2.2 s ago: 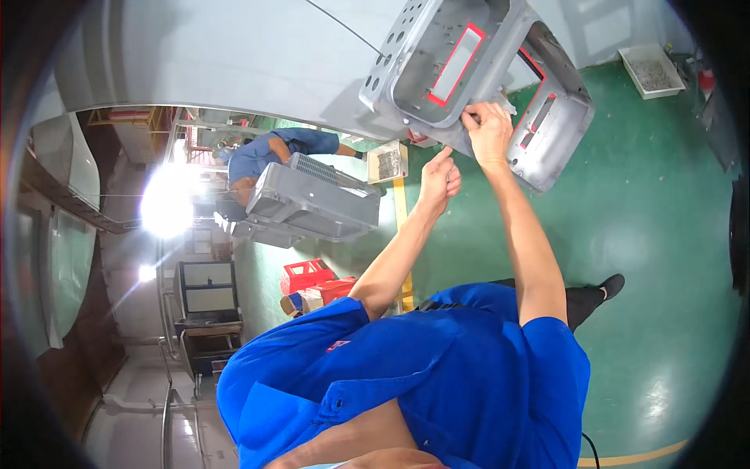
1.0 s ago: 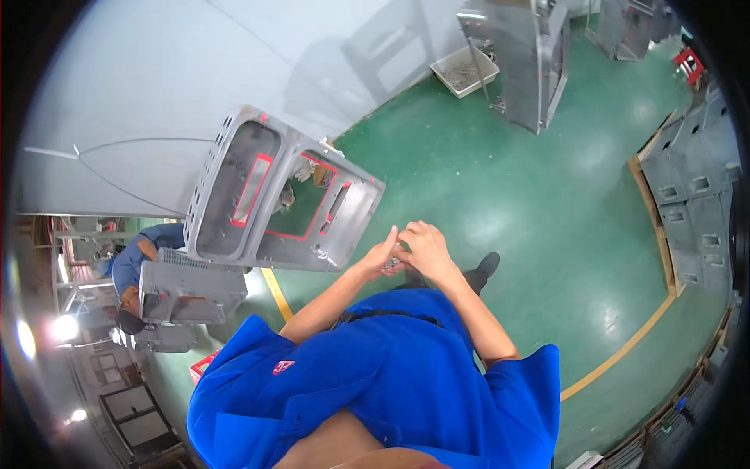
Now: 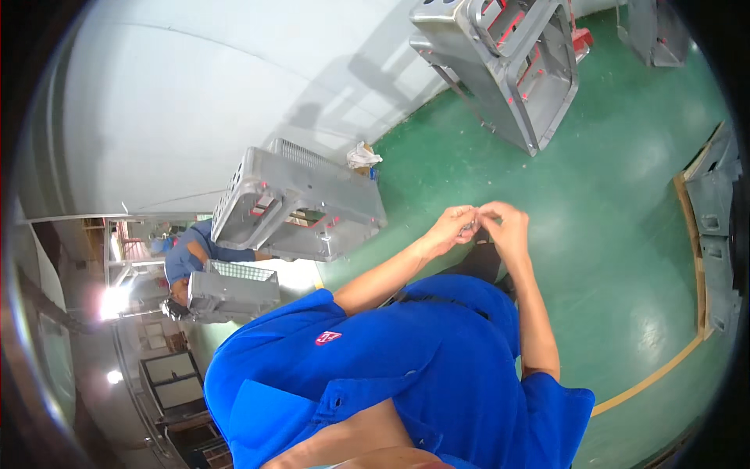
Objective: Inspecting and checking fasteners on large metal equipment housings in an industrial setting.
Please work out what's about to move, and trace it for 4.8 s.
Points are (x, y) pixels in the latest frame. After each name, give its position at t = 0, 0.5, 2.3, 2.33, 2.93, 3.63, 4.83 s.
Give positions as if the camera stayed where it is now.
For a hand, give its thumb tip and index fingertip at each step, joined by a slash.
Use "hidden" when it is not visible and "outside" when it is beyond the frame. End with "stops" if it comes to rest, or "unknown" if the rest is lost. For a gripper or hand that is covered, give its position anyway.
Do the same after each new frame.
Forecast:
handful of small metal screws: (466, 227) (457, 120) (561, 145) (562, 144) (553, 147) (574, 167) (518, 236)
small metal screw: hidden hidden (574, 142) (576, 141) (592, 82) hidden hidden
left hand: (475, 209)/(478, 221) (465, 108)/(470, 103) (562, 129)/(568, 132) (562, 129)/(569, 132) (552, 130)/(557, 132) (573, 147)/(578, 160) (516, 214)/(523, 228)
right hand: (486, 214)/(485, 209) (514, 107)/(518, 107) (579, 138)/(573, 140) (581, 138)/(575, 140) (597, 83)/(592, 81) (602, 187)/(602, 188) (599, 239)/(601, 240)

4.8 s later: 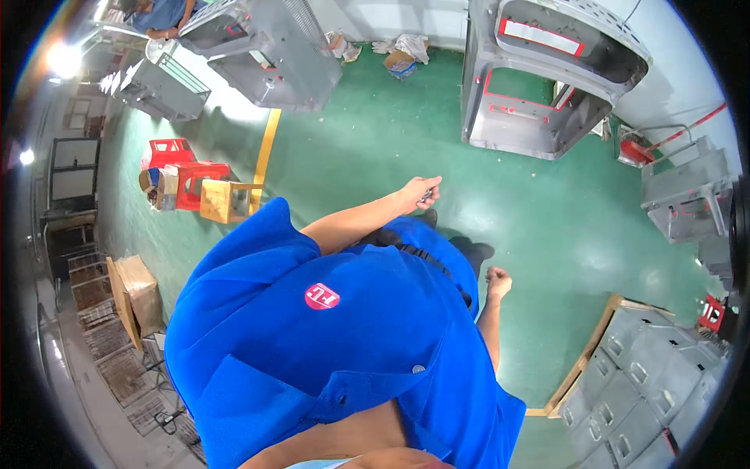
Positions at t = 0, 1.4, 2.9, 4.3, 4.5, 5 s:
handful of small metal screws: (425, 196) hidden (302, 340) (366, 338) (366, 327) (427, 246)
left hand: (440, 177)/(435, 193) (386, 307)/(371, 312) (301, 333)/(305, 331) (374, 332)/(379, 328) (374, 319)/(378, 317) (435, 230)/(437, 241)
right hand: (491, 267)/(491, 269) (460, 360)/(459, 360) (407, 366)/(408, 364) (476, 381)/(476, 381) (486, 366)/(486, 366) (531, 307)/(531, 306)

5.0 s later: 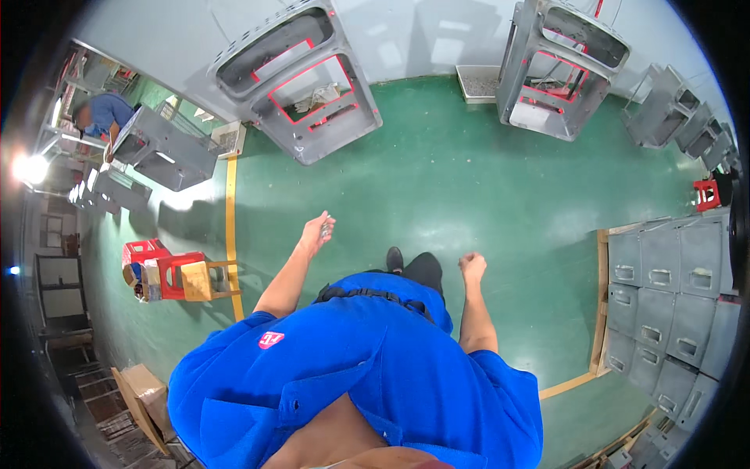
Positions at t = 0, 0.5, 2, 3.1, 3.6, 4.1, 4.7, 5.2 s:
handful of small metal screws: (325, 230) (403, 164) (423, 120) (504, 104) hidden hidden hidden hidden
small metal screw: hidden (490, 138) (508, 67) hidden hidden hidden hidden hidden
left hand: (326, 214)/(332, 224) (409, 148)/(410, 158) (429, 110)/(430, 119) (510, 94)/(508, 106) (506, 65)/(504, 65) (513, 68)/(508, 64) (510, 70)/(503, 64) (508, 74)/(507, 77)
right hand: (464, 260)/(464, 260) (494, 142)/(495, 142) (505, 71)/(510, 70) (510, 101)/(514, 98) (535, 64)/(538, 63) (533, 44)/(535, 45) (533, 43)/(537, 45) (529, 76)/(530, 79)

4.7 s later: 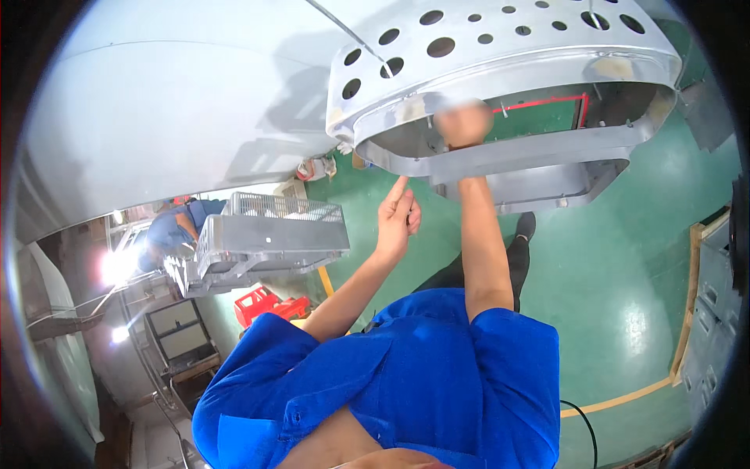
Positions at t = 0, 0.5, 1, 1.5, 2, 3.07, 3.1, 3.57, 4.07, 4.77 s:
handful of small metal screws: hidden hidden (477, 252) (523, 252) (503, 280) (529, 263) (530, 263) (537, 275) (533, 289) (495, 276)
left hand: (409, 194)/(407, 170) (407, 204)/(417, 192) (487, 220)/(502, 215) (526, 230)/(542, 228) (512, 253)/(525, 261) (534, 234)/(543, 257) (537, 237)/(548, 254) (543, 248)/(553, 253) (548, 262)/(558, 258) (505, 253)/(516, 253)
right hand: (440, 98)/(447, 100) (467, 152)/(473, 152) (488, 255)/(493, 244) (648, 116)/(652, 112) (641, 71)/(642, 68) (604, 180)/(605, 176) (615, 168)/(616, 164) (605, 133)/(607, 133) (599, 125)/(602, 123) (520, 253)/(520, 249)

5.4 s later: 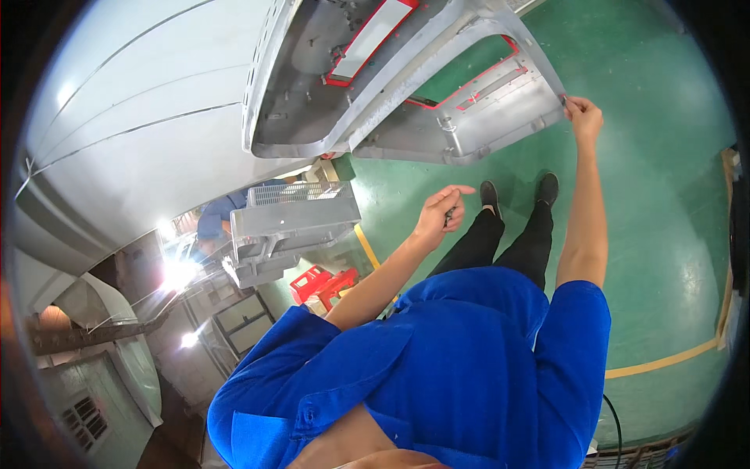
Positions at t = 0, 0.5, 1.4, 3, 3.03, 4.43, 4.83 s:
handful of small metal screws: (450, 216) (477, 233) (462, 310) hidden hidden (526, 247) (561, 271)
small metal screw: hidden hidden (471, 302) (502, 162) (499, 159) hidden hidden
left hand: (457, 192)/(470, 193) (481, 209)/(493, 209) (470, 289)/(464, 308) (487, 149)/(486, 145) (487, 149)/(487, 146) (533, 241)/(540, 242) (576, 314)/(582, 315)
right hand: (569, 101)/(570, 99) (565, 101)/(569, 100) (473, 304)/(473, 302) (502, 165)/(504, 164) (499, 161)/(502, 160) (538, 253)/(538, 248) (555, 333)/(565, 330)

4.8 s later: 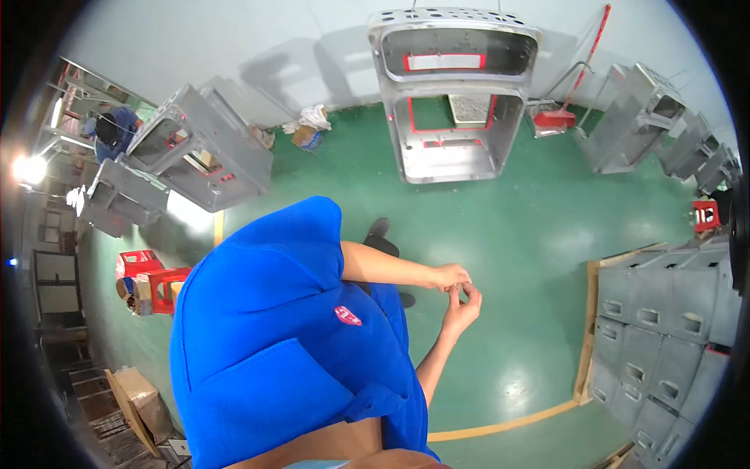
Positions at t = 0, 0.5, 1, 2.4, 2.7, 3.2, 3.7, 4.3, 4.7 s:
handful of small metal screws: (454, 248) (501, 266) (560, 216) (601, 155) (594, 156) (592, 139) (605, 136) (617, 133) (619, 134)
small metal screw: hidden hidden hidden hidden hidden hidden (613, 148) (596, 162) (599, 161)
left hand: (467, 281)/(469, 288) (517, 254)/(516, 268) (572, 208)/(571, 218) (603, 146)/(605, 153) (596, 146)/(596, 153) (600, 134)/(594, 134) (619, 144)/(613, 145) (625, 133)/(619, 127) (628, 134)/(621, 128)
right hand: (456, 284)/(462, 285) (509, 264)/(514, 260) (578, 216)/(581, 215) (626, 135)/(627, 137) (622, 129)/(622, 131) (607, 139)/(605, 137) (615, 154)/(614, 152) (597, 163)/(597, 164) (600, 162)/(599, 162)

